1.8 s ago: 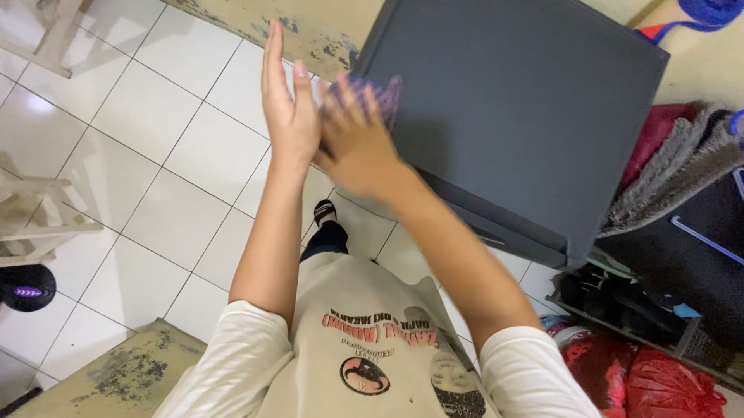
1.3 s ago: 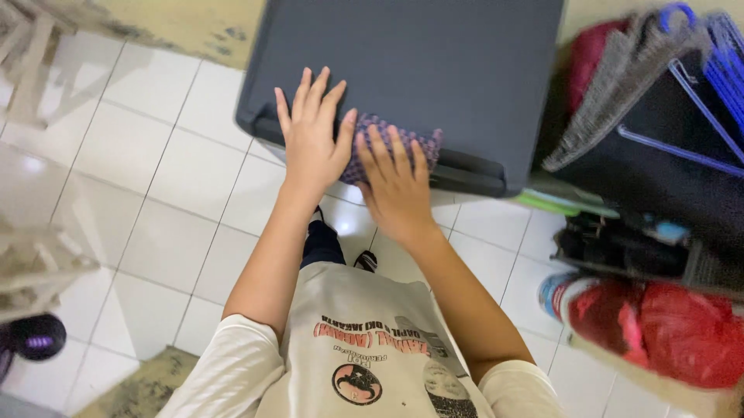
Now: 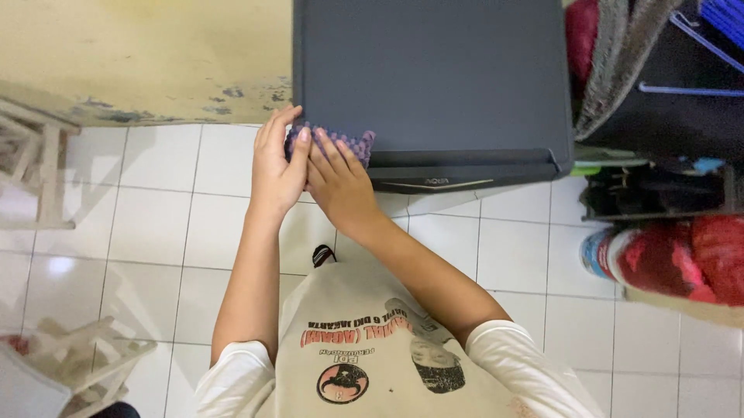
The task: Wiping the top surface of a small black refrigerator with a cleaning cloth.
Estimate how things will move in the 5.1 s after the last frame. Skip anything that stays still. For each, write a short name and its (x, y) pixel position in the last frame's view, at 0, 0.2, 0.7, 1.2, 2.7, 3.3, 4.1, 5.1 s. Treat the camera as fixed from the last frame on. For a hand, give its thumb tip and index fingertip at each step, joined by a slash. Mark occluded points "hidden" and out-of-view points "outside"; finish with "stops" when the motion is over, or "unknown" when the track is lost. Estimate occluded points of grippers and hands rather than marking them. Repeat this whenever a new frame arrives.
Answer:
purple checkered cleaning cloth: (329, 153) (381, 162) (531, 139) (410, 140) (488, 104) (346, 146) (556, 102) (372, 134)
left hand: (305, 132)/(299, 111) (368, 133)/(357, 108) (400, 131)/(369, 97) (336, 137)/(329, 118) (369, 118)/(337, 89) (318, 109)/(299, 91) (431, 118)/(406, 90) (337, 102)/(326, 71)
right hand: (308, 185)/(302, 145) (354, 190)/(357, 160) (516, 155)/(533, 119) (386, 163)/(393, 120) (455, 129)/(466, 80) (317, 179)/(317, 126) (523, 126)/(547, 77) (338, 163)/(340, 114)

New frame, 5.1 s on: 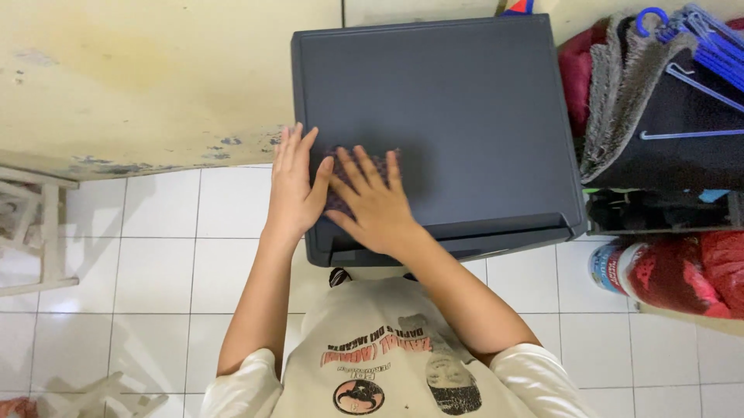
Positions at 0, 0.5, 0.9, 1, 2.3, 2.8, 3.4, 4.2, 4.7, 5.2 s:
purple checkered cleaning cloth: (360, 183) (541, 129) (426, 116) (362, 123) (482, 38) (307, 60) (522, 60) (315, 70) (420, 71) (511, 74)
left hand: (325, 158)/(313, 130) (314, 141)/(284, 117) (325, 161)/(280, 124) (329, 165)/(280, 121) (318, 144)/(305, 113) (297, 161)/(291, 115) (328, 128)/(314, 102) (297, 118)/(267, 93) (297, 121)/(276, 94) (290, 116)/(273, 91)
right hand: (330, 213)/(329, 167) (511, 148)/(530, 107) (400, 153)/(390, 110) (340, 162)/(325, 121) (451, 58)/(460, 12) (284, 84)/(276, 42) (500, 74)/(521, 35) (290, 94)/(285, 50) (391, 91)/(404, 43) (480, 88)/(496, 49)

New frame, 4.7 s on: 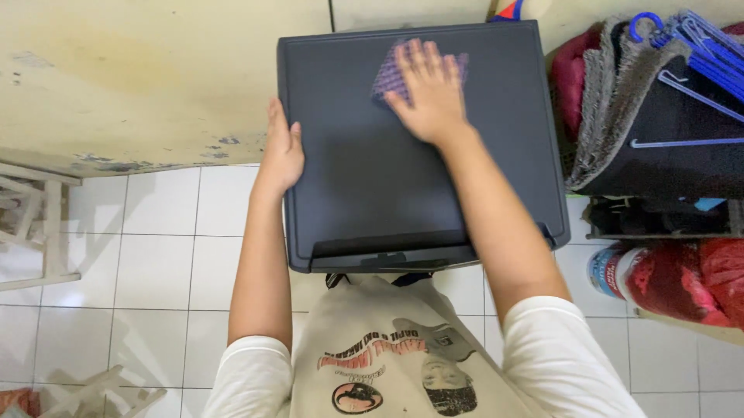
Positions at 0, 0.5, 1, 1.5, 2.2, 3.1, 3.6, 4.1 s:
purple checkered cleaning cloth: (418, 75) (511, 79) (314, 86) (451, 85) (400, 85) (503, 88) (465, 81) (314, 96)
left hand: (295, 124)/(275, 97) (288, 119)/(272, 94) (294, 128)/(275, 96) (293, 128)/(276, 92) (287, 131)/(270, 98) (278, 133)/(267, 102) (282, 135)/(270, 100) (289, 135)/(276, 100)
right hand: (389, 95)/(403, 48) (479, 92)/(496, 53) (284, 114)/(279, 71) (415, 110)/(426, 65) (366, 109)/(371, 65) (473, 101)/(485, 63) (436, 98)/(443, 60) (289, 114)/(281, 78)

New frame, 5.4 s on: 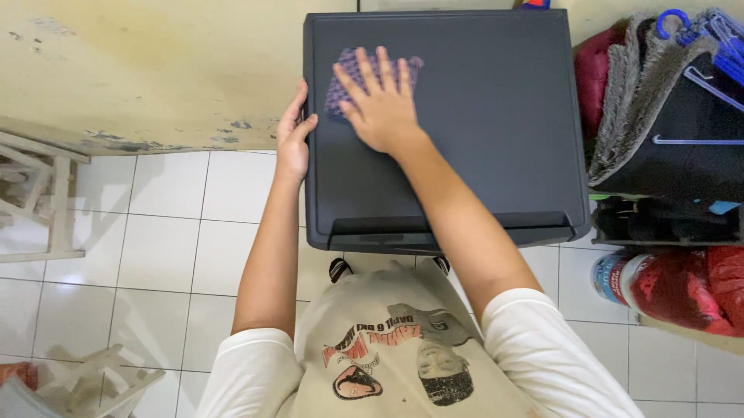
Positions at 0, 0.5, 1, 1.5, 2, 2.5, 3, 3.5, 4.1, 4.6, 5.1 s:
purple checkered cleaning cloth: (371, 85) (401, 91) (563, 94) (379, 99) (393, 112) (554, 103) (388, 102) (362, 118) (547, 115) (371, 125) (401, 133)
left hand: (314, 121)/(308, 85) (316, 119)/(309, 84) (309, 164)/(303, 138) (330, 173)/(317, 144) (325, 171)/(310, 126) (304, 148)/(299, 117) (310, 145)/(300, 122) (340, 159)/(301, 127) (299, 144)/(292, 124) (272, 149)/(292, 131) (284, 155)/(291, 137)
right hand: (344, 104)/(338, 65) (372, 108)/(371, 70) (540, 109)/(549, 73) (354, 127)/(346, 89) (369, 140)/(364, 100) (530, 120)/(545, 84) (363, 131)/(356, 91) (343, 144)/(332, 109) (525, 132)/(535, 97) (345, 155)/(340, 112) (370, 160)/(369, 118)

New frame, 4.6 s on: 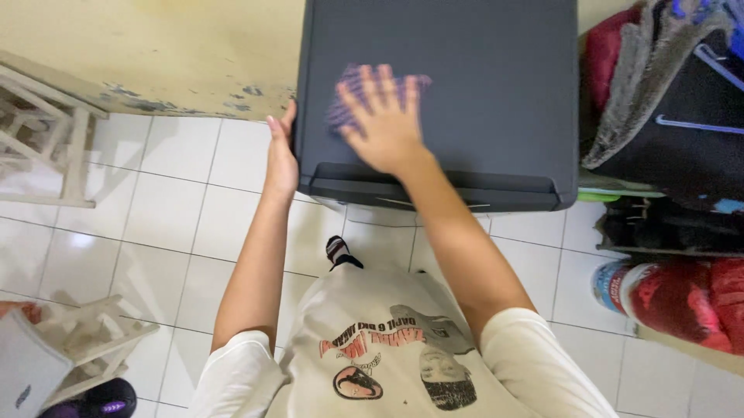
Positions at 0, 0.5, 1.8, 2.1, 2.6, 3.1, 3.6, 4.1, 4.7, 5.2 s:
purple checkered cleaning cloth: (373, 101) (404, 111) (344, 130) (417, 153) (558, 142) (341, 136) (411, 151) (561, 152) (336, 154) (439, 168)
left hand: (267, 117)/(291, 103) (280, 125)/(289, 108) (271, 123)/(304, 110) (321, 123)/(314, 105) (269, 113)/(285, 93) (239, 145)/(283, 97) (298, 121)/(302, 98) (267, 132)/(284, 94) (240, 150)/(293, 102) (409, 160)/(402, 114)
right hand: (344, 131)/(342, 84) (370, 138)/(372, 93) (311, 173)/(311, 126) (378, 189)/(381, 145) (525, 161)/(544, 122) (311, 166)/(303, 124) (372, 181)/(374, 137) (532, 167)/(556, 129) (310, 185)/(303, 140) (394, 195)/(402, 157)

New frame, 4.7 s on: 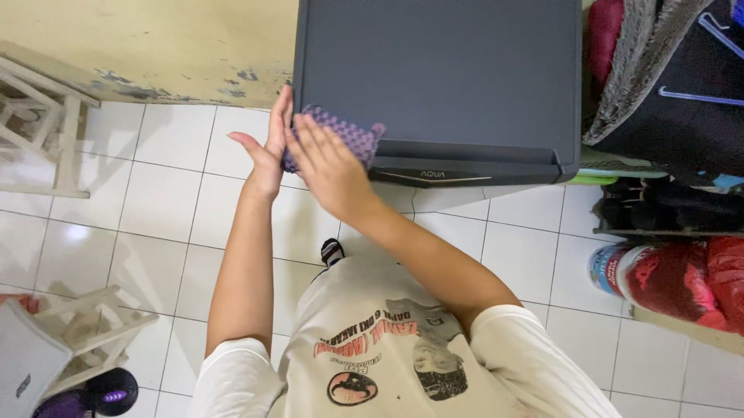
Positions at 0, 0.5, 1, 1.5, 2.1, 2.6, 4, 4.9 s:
purple checkered cleaning cloth: (331, 142) (439, 155) (586, 157) (428, 140) (410, 134) (567, 129) (569, 134) (328, 95)
left hand: (230, 139)/(285, 88) (407, 147)/(400, 99) (457, 150)/(429, 103) (408, 169)/(404, 104) (442, 208)/(411, 114) (605, 188)/(604, 124) (592, 162)/(616, 113) (350, 103)/(317, 57)
right hand: (305, 175)/(297, 127) (392, 184)/(401, 144) (548, 180)/(569, 138) (385, 170)/(380, 133) (405, 143)/(407, 104) (621, 148)/(629, 116) (685, 168)/(692, 106) (571, 122)/(610, 92)

